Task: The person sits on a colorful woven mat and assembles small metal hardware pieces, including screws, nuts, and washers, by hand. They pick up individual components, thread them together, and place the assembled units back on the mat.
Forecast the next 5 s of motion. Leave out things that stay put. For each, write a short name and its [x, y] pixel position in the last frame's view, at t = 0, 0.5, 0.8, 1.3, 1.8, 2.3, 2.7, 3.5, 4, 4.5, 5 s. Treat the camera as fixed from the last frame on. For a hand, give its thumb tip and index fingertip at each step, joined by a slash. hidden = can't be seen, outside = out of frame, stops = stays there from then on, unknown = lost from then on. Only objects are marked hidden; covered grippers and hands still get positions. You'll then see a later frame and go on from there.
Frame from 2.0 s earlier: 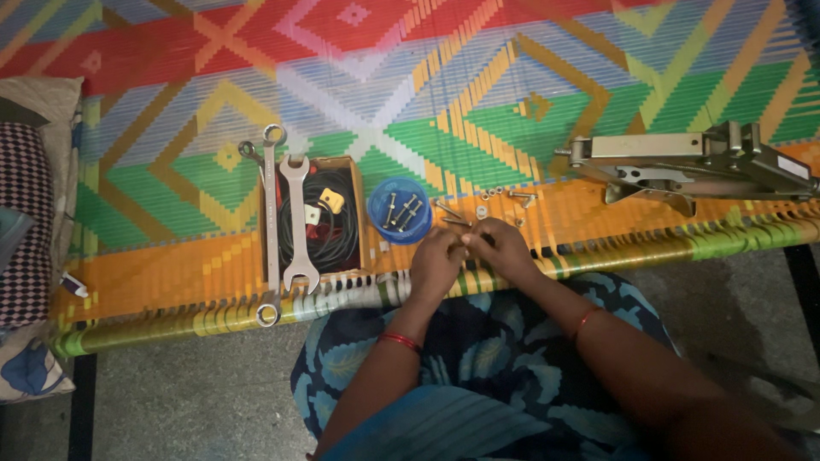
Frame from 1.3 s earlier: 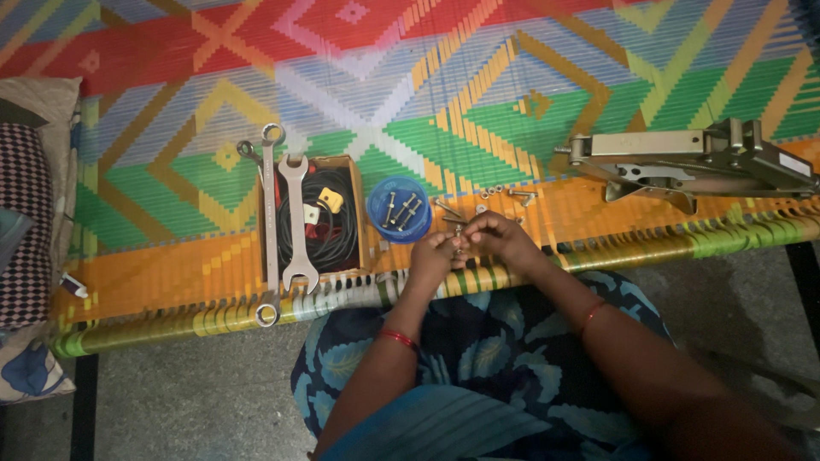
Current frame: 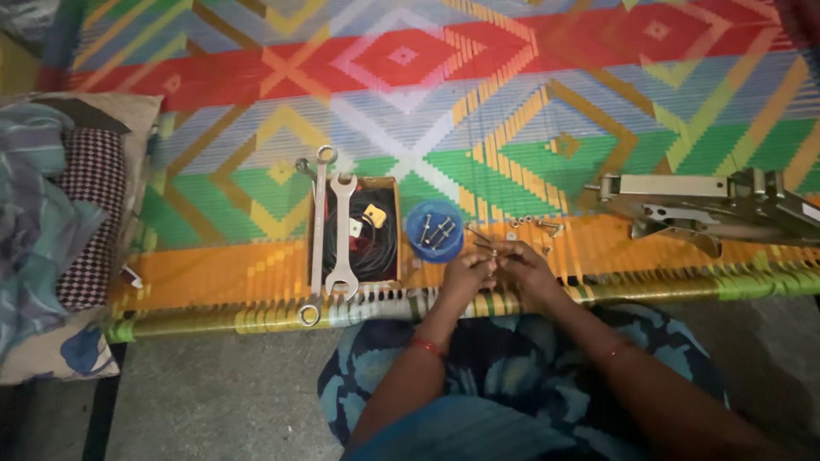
left hand: [491, 263]/[494, 260] [483, 258]/[486, 254] [490, 262]/[493, 260] [486, 258]/[490, 257] [484, 256]/[487, 255] stops
right hand: [504, 263]/[498, 249] [508, 263]/[502, 251] [503, 261]/[491, 250] [501, 260]/[488, 246] [496, 255]/[485, 245] [497, 256]/[487, 247] [491, 250]/[482, 245] [496, 246]/[485, 250] [509, 241]/[503, 240] [509, 239]/[503, 239] [499, 247]/[494, 245]

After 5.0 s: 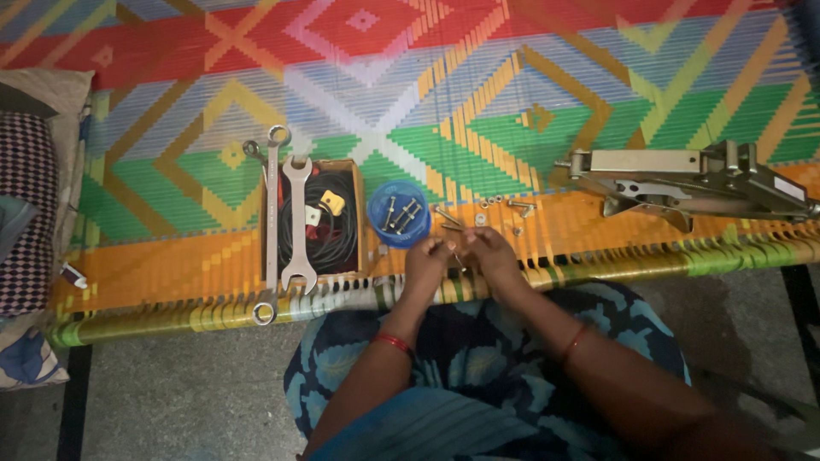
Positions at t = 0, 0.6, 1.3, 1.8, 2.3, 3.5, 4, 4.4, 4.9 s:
right hand: [468, 237]/[464, 234] [474, 231]/[469, 227] [461, 247]/[453, 242] [462, 247]/[455, 244] [462, 244]/[453, 241] [469, 231]/[468, 233] [466, 233]/[463, 237] [464, 261]/[448, 237] [460, 267]/[455, 243]

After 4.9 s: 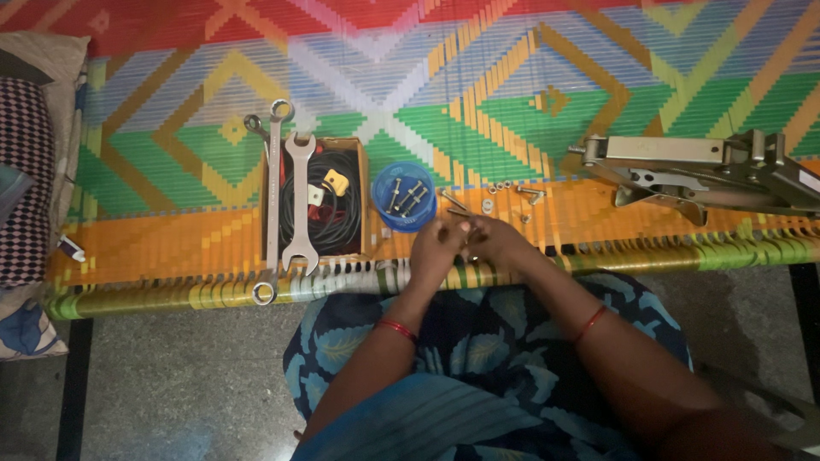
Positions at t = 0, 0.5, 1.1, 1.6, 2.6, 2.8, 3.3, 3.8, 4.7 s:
left hand: [465, 227]/[455, 240] [468, 228]/[467, 230] [465, 227]/[467, 229] [461, 225]/[467, 228] [465, 227]/[465, 226] [472, 228]/[467, 220] [429, 208]/[421, 205] [420, 208]/[423, 198] [461, 228]/[452, 223]
right hand: [466, 253]/[462, 229] [463, 249]/[454, 224] [460, 249]/[454, 223] [463, 243]/[454, 218] [466, 249]/[457, 216] [494, 223]/[489, 200] [487, 223]/[478, 210] [482, 229]/[478, 221] [483, 220]/[483, 210]

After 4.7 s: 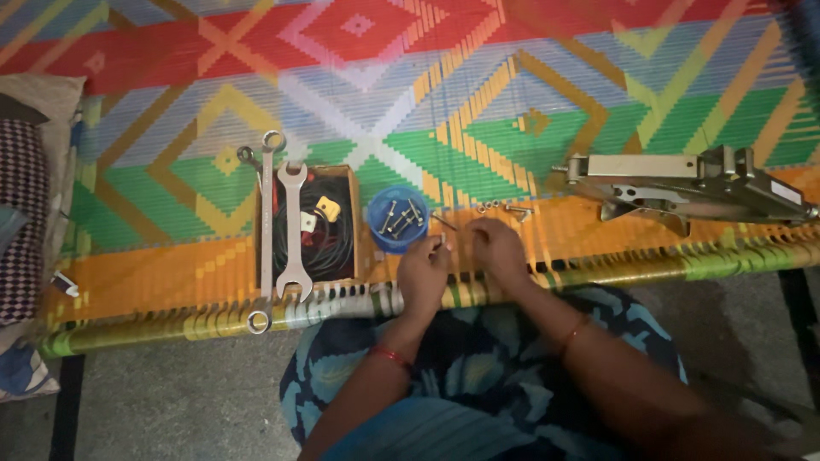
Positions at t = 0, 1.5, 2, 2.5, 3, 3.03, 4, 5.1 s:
right hand: [470, 236]/[470, 227] [460, 240]/[456, 230] [453, 258]/[451, 239] [452, 253]/[451, 243] [458, 237]/[456, 230] [457, 238]/[455, 230] [471, 236]/[471, 234] [456, 246]/[451, 241]

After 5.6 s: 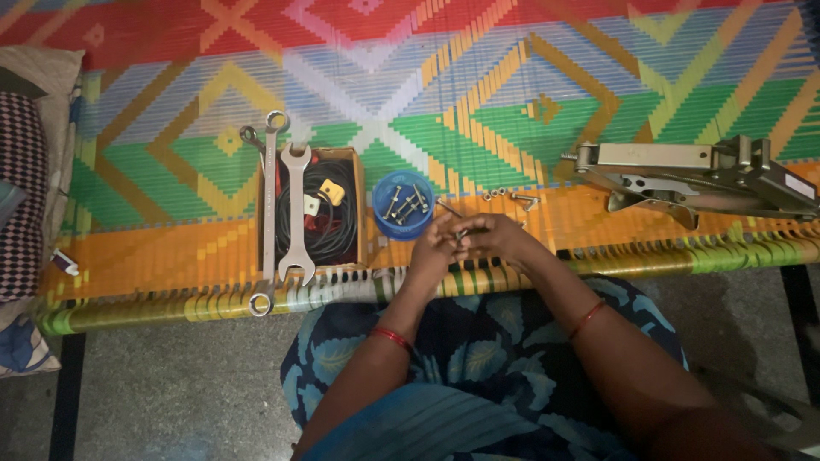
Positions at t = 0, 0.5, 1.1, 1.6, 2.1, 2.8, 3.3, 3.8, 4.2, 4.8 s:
small silver hex nut: [487, 196] [487, 196] [487, 196] [487, 196] [487, 196] [490, 196] [479, 212] [468, 228] [465, 227] [470, 233]
left hand: [456, 238]/[450, 216] [456, 246]/[449, 210] [449, 237]/[445, 216] [452, 238]/[448, 216] [461, 240]/[456, 221] [457, 242]/[459, 241] [457, 241]/[461, 239] [455, 237]/[461, 240] [452, 236]/[458, 242] [457, 235]/[467, 240]
right hand: [461, 240]/[455, 233] [471, 237]/[460, 219] [479, 227]/[469, 221] [471, 233]/[470, 225] [468, 238]/[465, 237] [494, 218]/[483, 198] [489, 224]/[485, 222] [472, 228]/[468, 220] [470, 233]/[463, 226] [465, 234]/[463, 228]

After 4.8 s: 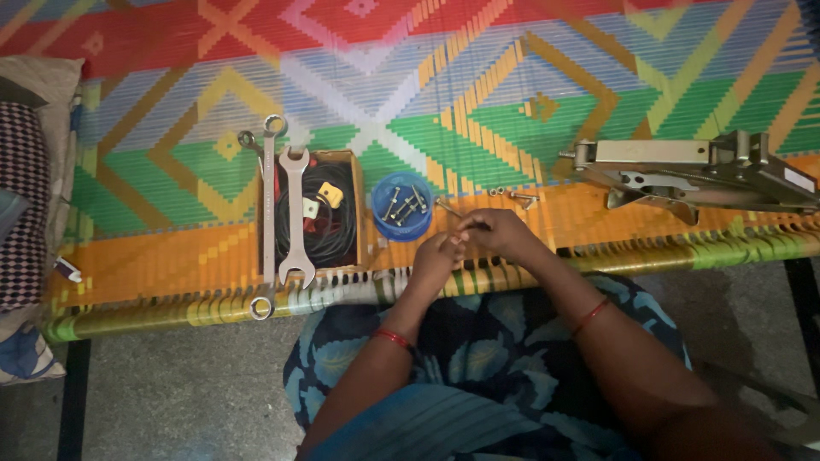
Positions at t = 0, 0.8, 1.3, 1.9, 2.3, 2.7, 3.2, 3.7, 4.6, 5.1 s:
small silver hex nut: [500, 192] [500, 192] [487, 205] [473, 219] [463, 229] [465, 230] [468, 231] hidden hidden hidden
right hand: [464, 236]/[462, 229] [471, 226]/[473, 226] [486, 220]/[482, 196] [481, 229]/[475, 224] [469, 233]/[464, 224] [461, 233]/[477, 236] [475, 228]/[467, 217] [467, 235]/[462, 223] stops

